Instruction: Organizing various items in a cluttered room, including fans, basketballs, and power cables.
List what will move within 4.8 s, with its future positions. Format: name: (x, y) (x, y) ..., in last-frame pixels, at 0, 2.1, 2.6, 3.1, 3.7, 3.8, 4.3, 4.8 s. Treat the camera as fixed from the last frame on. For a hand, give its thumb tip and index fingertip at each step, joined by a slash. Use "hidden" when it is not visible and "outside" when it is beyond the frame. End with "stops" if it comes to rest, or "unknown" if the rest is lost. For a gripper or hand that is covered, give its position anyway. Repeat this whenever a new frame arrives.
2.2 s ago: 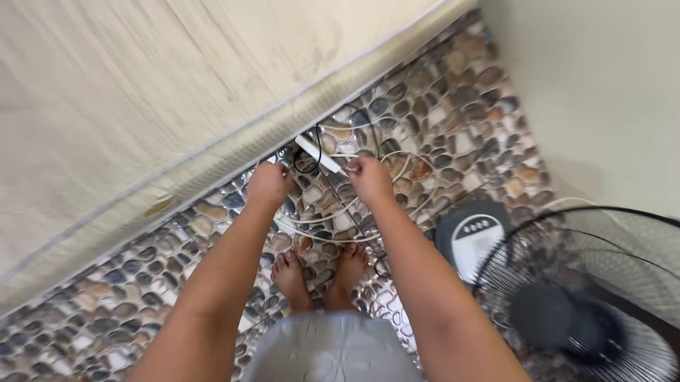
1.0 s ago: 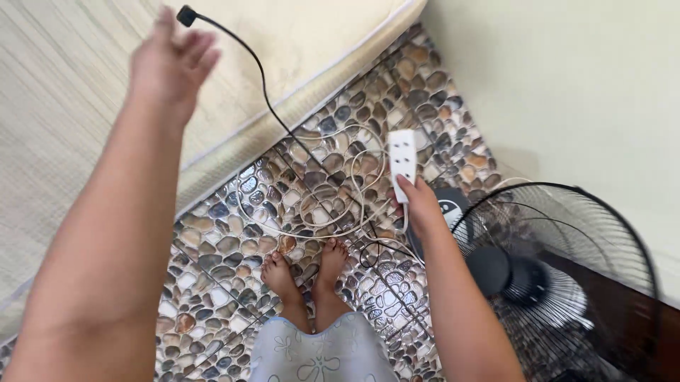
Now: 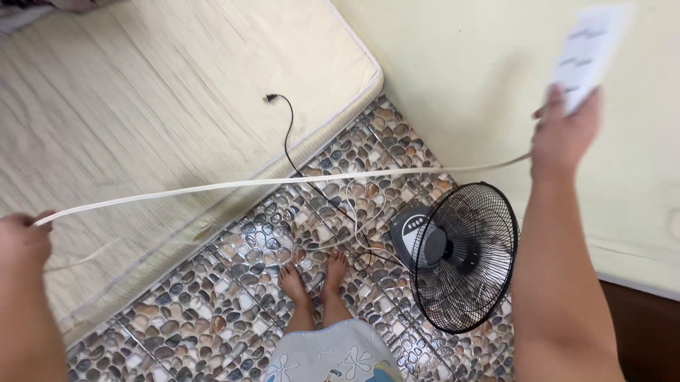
white power strip with cord: (584, 58) (305, 212) outside outside (515, 324) (503, 318) (450, 293) (450, 293)
black-grille table fan: (459, 255) (459, 255) (459, 255) (459, 255) (459, 255) (459, 255) (459, 255) (477, 248)
left hand: (58, 208)/(46, 224) (311, 257)/(296, 224) outside outside (509, 355)/(512, 341) (507, 351)/(511, 337) (493, 340)/(497, 330) (425, 302)/(428, 295)

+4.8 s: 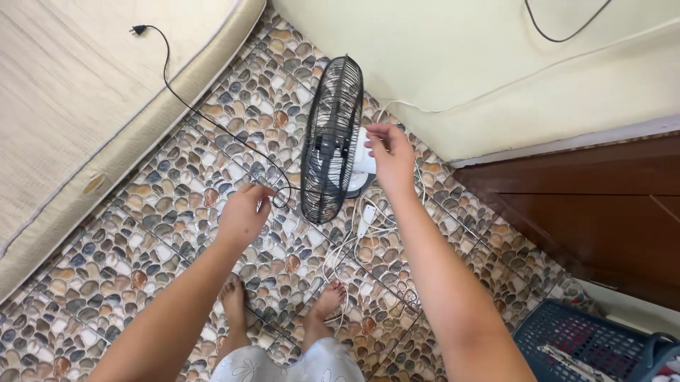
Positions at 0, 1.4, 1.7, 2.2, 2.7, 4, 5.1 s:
black power cord with plug: (212, 122) (277, 208) (287, 235) (339, 106) (412, 120) (316, 143) (394, 85)
left hand: (267, 201)/(273, 194) (252, 217)/(260, 192) (259, 235)/(252, 228) (267, 95)/(248, 122) (396, 59)/(409, 72) (389, 110)/(385, 126) (419, 36)/(432, 47)
right hand: (375, 138)/(373, 129) (263, 211)/(264, 209) (332, 251)/(336, 232) (401, 162)/(410, 156) (445, 110)/(416, 110) (358, 162)/(357, 148) (362, 127)/(354, 126)

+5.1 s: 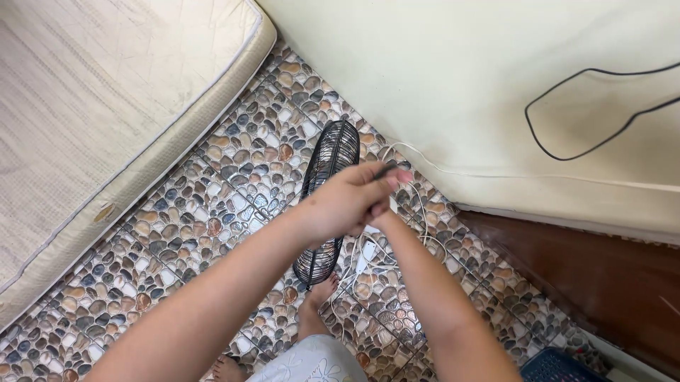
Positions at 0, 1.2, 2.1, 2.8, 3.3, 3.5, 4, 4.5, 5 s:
black power cord with plug: (385, 171) (377, 140) (395, 185) (401, 227) (407, 204) (429, 195) (394, 212) (404, 183) (395, 210)
left hand: (394, 180)/(410, 180) (361, 97)/(368, 83) (371, 191)/(373, 185) (353, 224)/(357, 203) (392, 228)/(388, 226) (382, 234)/(377, 237) (376, 224)/(365, 216) (354, 194)/(362, 187) (343, 216)/(353, 210)
right hand: (358, 186)/(350, 184) (405, 193)/(391, 197) (417, 201)/(416, 197) (402, 248)/(402, 246) (435, 196)/(425, 193) (475, 162)/(466, 160) (447, 197)/(442, 189) (436, 189)/(435, 186) (429, 210)/(438, 229)

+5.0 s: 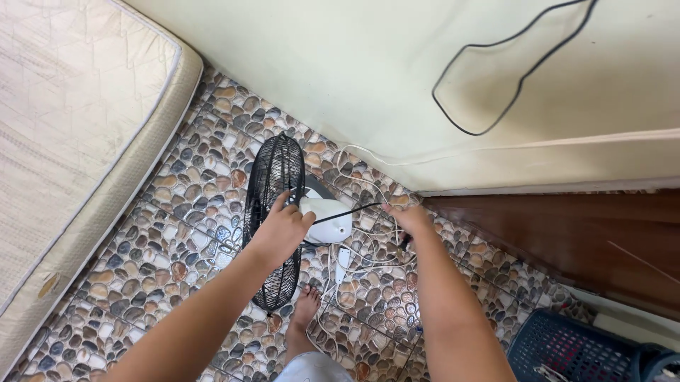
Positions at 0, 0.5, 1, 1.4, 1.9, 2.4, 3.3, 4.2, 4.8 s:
black power cord with plug: (348, 212) (355, 244) (360, 230) (380, 248) (343, 267) (310, 226) (324, 205) (310, 179) (307, 256)
left hand: (296, 229)/(304, 221) (334, 266)/(329, 255) (363, 269)/(351, 258) (384, 290)/(377, 283) (348, 284)/(345, 284) (295, 226)/(289, 211) (309, 190)/(314, 165) (294, 220)/(295, 211) (298, 223)/(298, 212)
right hand: (383, 204)/(397, 221) (376, 239)/(382, 246) (348, 253)/(348, 255) (383, 245)/(381, 242) (350, 272)/(348, 271) (303, 240)/(303, 251) (300, 231)/(303, 229) (350, 233)/(349, 230) (307, 285)/(306, 283)

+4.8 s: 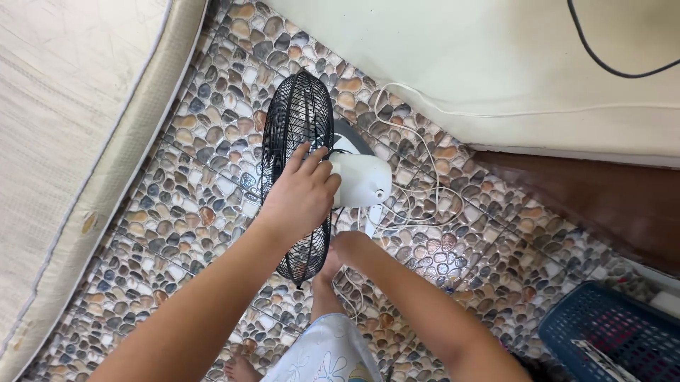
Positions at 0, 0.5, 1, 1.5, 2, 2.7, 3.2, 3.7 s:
black-grille table fan: (316, 180) (316, 179) (310, 169) (330, 158) (399, 180) (373, 319) outside outside
black power cord with plug: (338, 218) (351, 187) hidden hidden hidden hidden hidden hidden
left hand: (329, 196)/(330, 181) (320, 182)/(328, 163) (309, 161)/(308, 137) (337, 176)/(350, 136) (381, 191)/(468, 189) (373, 370)/outside outside outside
right hand: (337, 249)/(336, 246) (340, 193)/(350, 174) (323, 186)/(330, 177) (348, 171)/(347, 172) (407, 203)/(397, 206) (358, 337)/(362, 329) outside outside

